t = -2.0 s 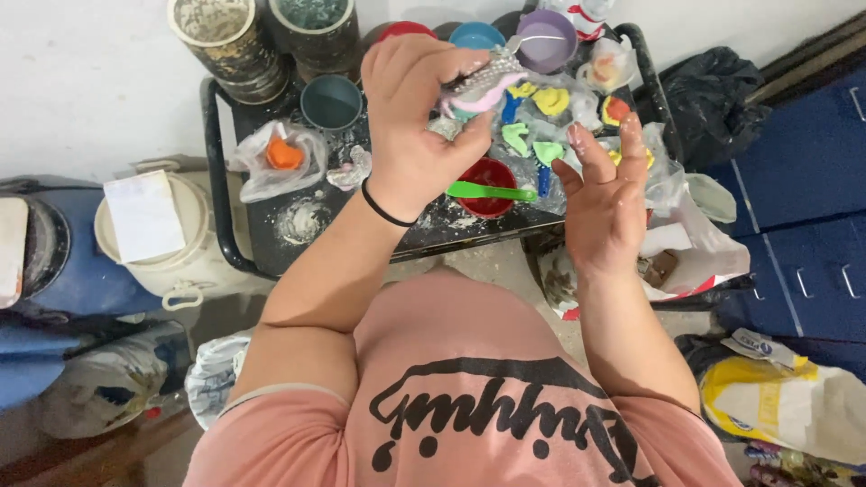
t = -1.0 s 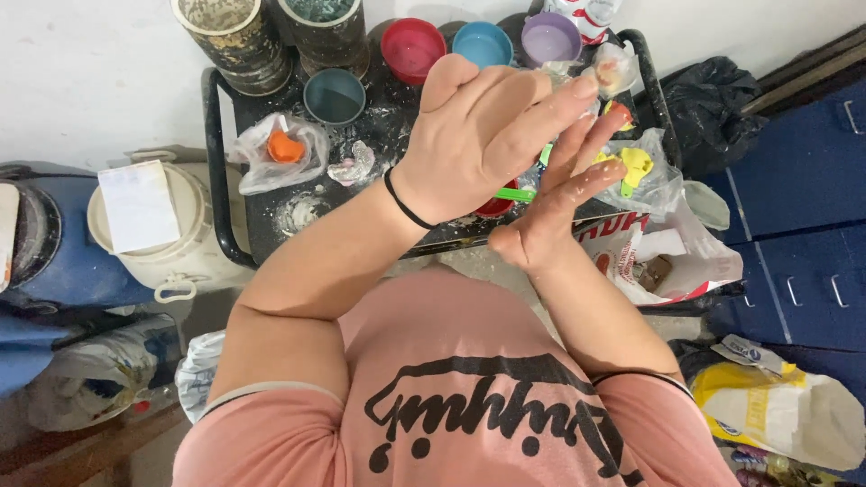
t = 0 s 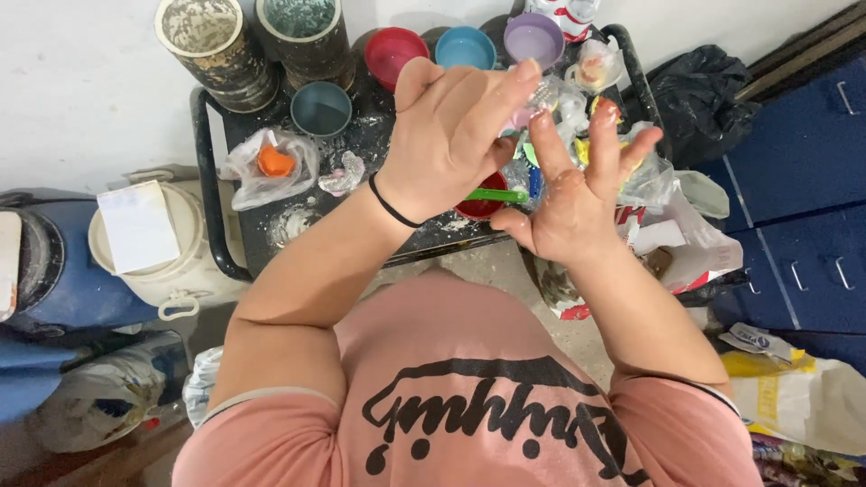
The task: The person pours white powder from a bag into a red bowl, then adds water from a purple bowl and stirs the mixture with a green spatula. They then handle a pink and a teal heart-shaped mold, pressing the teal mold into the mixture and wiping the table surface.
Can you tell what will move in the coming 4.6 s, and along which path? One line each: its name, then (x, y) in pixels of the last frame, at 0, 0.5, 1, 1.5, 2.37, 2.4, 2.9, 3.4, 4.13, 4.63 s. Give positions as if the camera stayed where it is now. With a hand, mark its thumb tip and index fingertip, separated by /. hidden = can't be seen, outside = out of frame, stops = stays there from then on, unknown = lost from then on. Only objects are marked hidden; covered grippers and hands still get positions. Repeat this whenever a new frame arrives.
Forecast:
metal dental impression tray with pink mold: (528, 104) (379, 97) (311, 222) (311, 222) (315, 229) stops
left hand: (489, 102)/(525, 71) (382, 110)/(371, 91) (324, 227)/(325, 200) (324, 233)/(327, 203) (491, 238)/(502, 160) (492, 237)/(505, 158) (498, 221)/(508, 150) (379, 152)/(444, 130) (367, 168)/(448, 148) (361, 170)/(448, 148)
right hand: (494, 227)/(562, 174) (545, 189)/(558, 150) (482, 231)/(494, 175) (485, 224)/(484, 180) (504, 226)/(534, 183) (504, 227)/(529, 187) (529, 249)/(529, 218) (514, 227)/(517, 175) (476, 221)/(472, 202) (492, 202)/(495, 184)

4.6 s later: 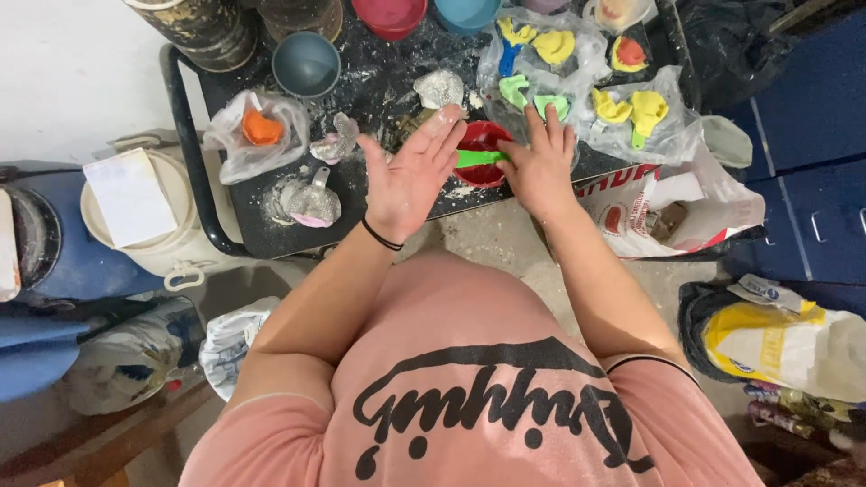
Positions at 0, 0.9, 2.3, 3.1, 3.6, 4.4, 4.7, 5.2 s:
red mixing bowl: (482, 153) (482, 153) (482, 153) (482, 153) (482, 153) (482, 153) (480, 148) (519, 149)
green spatula: (490, 158) (522, 155) (531, 187) (547, 185) (526, 157) (551, 189) (537, 148) (561, 151)
left hand: (354, 137)/(451, 106) (417, 136)/(483, 114) (500, 179)/(506, 102) (507, 171)/(503, 102) (500, 198)/(475, 109) (500, 187)/(492, 106) (462, 182)/(443, 121) (478, 115)/(516, 104)
right hand: (500, 162)/(504, 142) (532, 184)/(543, 174) (556, 206)/(539, 185) (558, 190)/(561, 200) (544, 183)/(538, 168) (566, 212)/(567, 188) (532, 177)/(522, 175) (566, 186)/(564, 166)

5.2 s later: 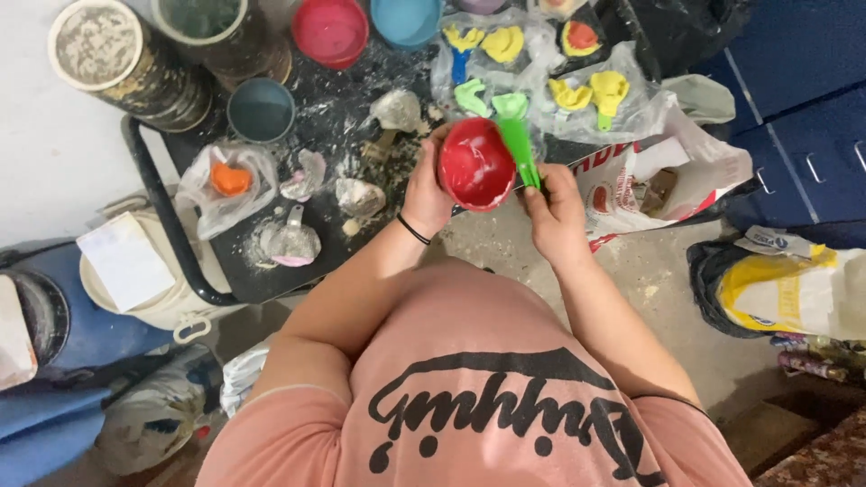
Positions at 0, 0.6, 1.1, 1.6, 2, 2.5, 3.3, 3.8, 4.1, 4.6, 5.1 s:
red mixing bowl: (476, 164) (657, 181) (785, 130) (815, 76) (820, 60) outside outside outside outside outside (787, 70)
green spatula: (521, 156) (685, 175) (739, 170) (755, 129) (800, 99) (842, 101) (859, 140) outside outside outside (824, 137)
left hand: (428, 140)/(464, 121) (677, 150)/(675, 145) (774, 122)/(796, 99) (822, 67)/(829, 43) (822, 43)/(831, 23) outside outside outside outside (837, 26)/(827, 7) (752, 54)/(747, 46)
right hand: (532, 189)/(526, 169) (706, 175)/(690, 168) (765, 209)/(758, 175) (785, 167)/(781, 135) (790, 151)/(796, 120) (841, 153)/(839, 127) outside/(841, 170) outside outside outside (813, 159)/(819, 148)

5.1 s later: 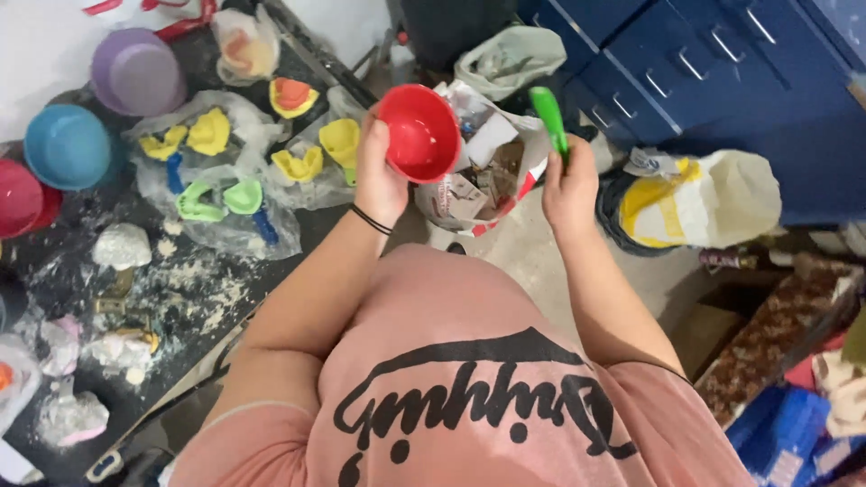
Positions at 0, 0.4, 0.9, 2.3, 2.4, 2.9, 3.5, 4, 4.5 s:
red mixing bowl: (417, 133) (399, 150) (313, 296) (163, 409) (187, 396) (417, 318) (633, 217) (754, 47) outside
green spatula: (555, 131) (484, 139) (344, 251) (217, 298) (217, 298) (217, 298) (217, 298) hidden hidden
left hand: (383, 121)/(392, 101) (371, 165)/(363, 132) (295, 327)/(293, 311) (123, 446)/(144, 400) (145, 431)/(166, 384) (384, 337)/(382, 296) (572, 214)/(576, 190) (587, 107)/(568, 132) (646, 46)/(645, 39)
right hand: (555, 154)/(555, 143) (483, 160)/(470, 170) (357, 258)/(361, 267) (268, 286)/(280, 303) (295, 282)/(310, 313) (508, 279)/(528, 244) (636, 261)/(650, 248) (737, 94)/(756, 87) outside

